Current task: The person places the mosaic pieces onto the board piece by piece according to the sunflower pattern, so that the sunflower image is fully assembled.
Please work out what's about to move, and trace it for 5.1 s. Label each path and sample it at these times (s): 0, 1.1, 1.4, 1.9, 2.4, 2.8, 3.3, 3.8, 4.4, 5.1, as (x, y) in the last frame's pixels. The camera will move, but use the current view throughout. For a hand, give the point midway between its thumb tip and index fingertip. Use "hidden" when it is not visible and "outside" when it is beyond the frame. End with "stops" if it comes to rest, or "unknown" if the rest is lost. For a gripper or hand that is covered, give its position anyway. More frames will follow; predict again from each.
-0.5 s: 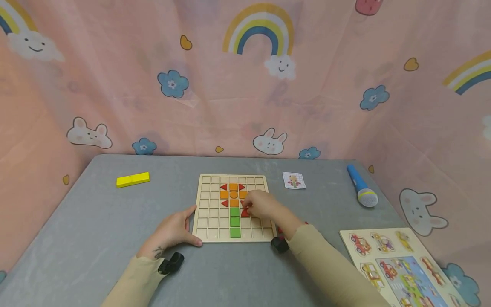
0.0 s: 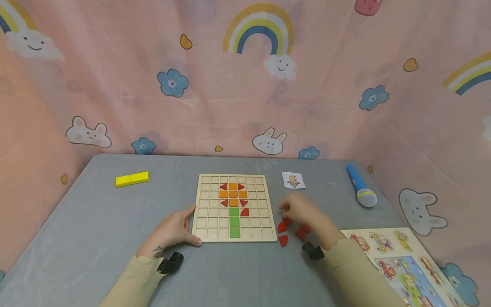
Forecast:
red quarter-circle mosaic piece: (287, 221) (252, 211) stops
red quarter-circle mosaic piece: (282, 227) (282, 227) (282, 227) (282, 227) (282, 227) (282, 227) (282, 228) (262, 209) (246, 220) (243, 221)
right hand: (287, 213) (261, 211) (261, 213) (259, 211) (254, 210) (271, 200) (289, 228) (267, 208) (254, 217) (252, 221)

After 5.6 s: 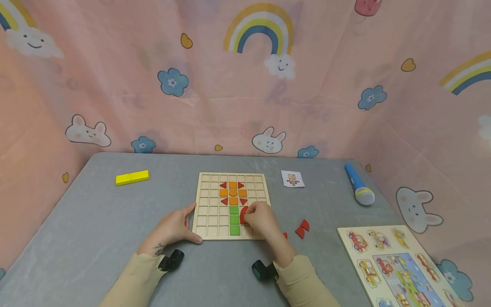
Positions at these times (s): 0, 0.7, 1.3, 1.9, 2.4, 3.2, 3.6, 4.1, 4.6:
red quarter-circle mosaic piece: (305, 225) (305, 225) (305, 225) (305, 225) (305, 225) (305, 225) (273, 201) (224, 208) (223, 211)
right hand: (255, 218) (251, 216) (254, 213) (252, 217) (255, 214) (312, 226) (281, 200) (230, 205) (230, 208)

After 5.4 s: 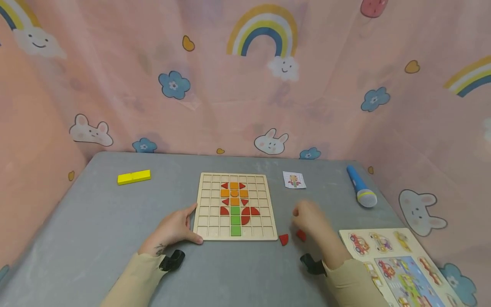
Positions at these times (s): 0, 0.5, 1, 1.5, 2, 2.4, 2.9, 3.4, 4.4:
red quarter-circle mosaic piece: (301, 235) (298, 232) (223, 203) (215, 212) stops
right hand: (300, 218) (299, 224) (230, 202) (220, 212) (263, 200) (293, 236) (293, 242) (295, 247) unknown

